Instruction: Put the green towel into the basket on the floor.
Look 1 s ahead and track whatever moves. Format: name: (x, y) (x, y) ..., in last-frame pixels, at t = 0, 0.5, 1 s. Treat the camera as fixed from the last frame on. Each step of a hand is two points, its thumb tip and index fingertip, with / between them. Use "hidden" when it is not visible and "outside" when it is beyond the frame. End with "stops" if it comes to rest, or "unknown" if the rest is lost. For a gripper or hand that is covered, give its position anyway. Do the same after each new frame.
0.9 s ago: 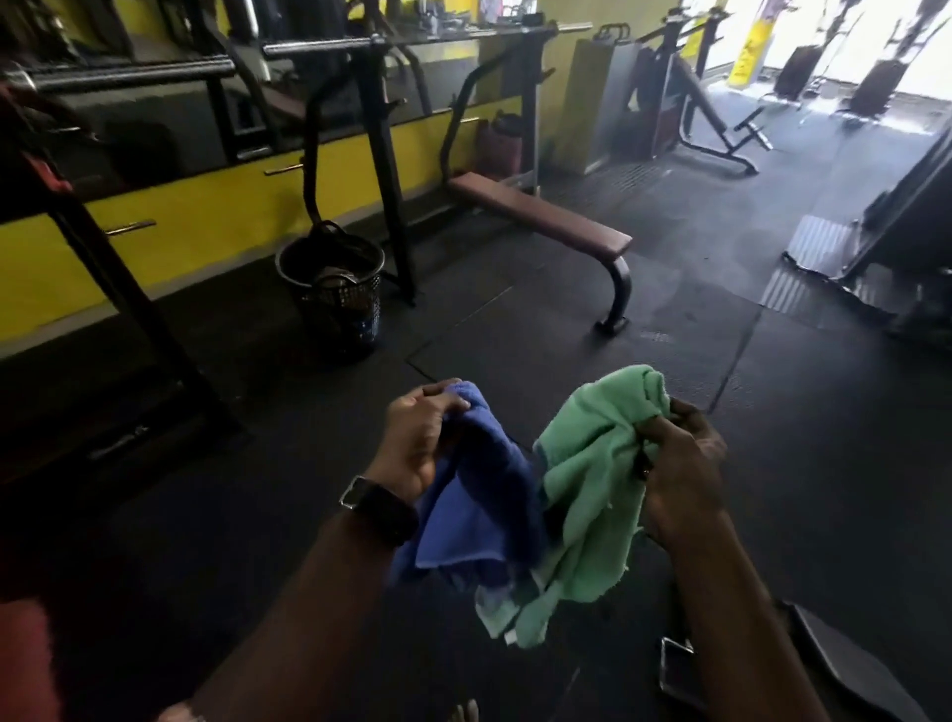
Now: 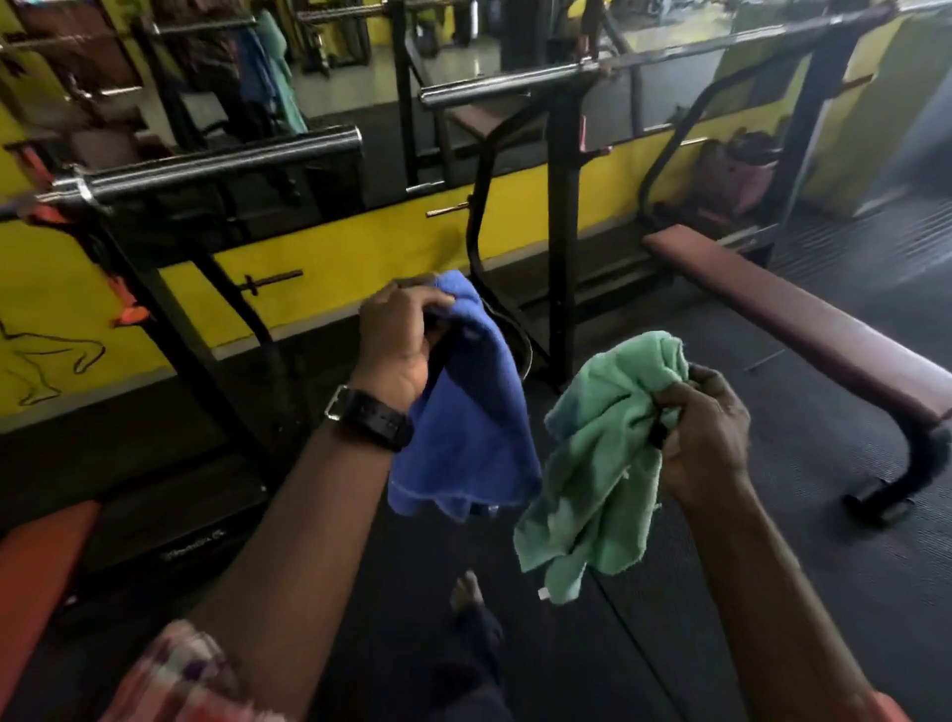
blue towel: (467, 409) (453, 221) (462, 268)
green towel: (601, 459) (528, 226) (493, 181)
left hand: (450, 304)/(445, 284) (434, 184)/(429, 167) (438, 226)/(439, 215)
right hand: (655, 391)/(665, 367) (570, 185)/(576, 167) (508, 151)/(513, 136)

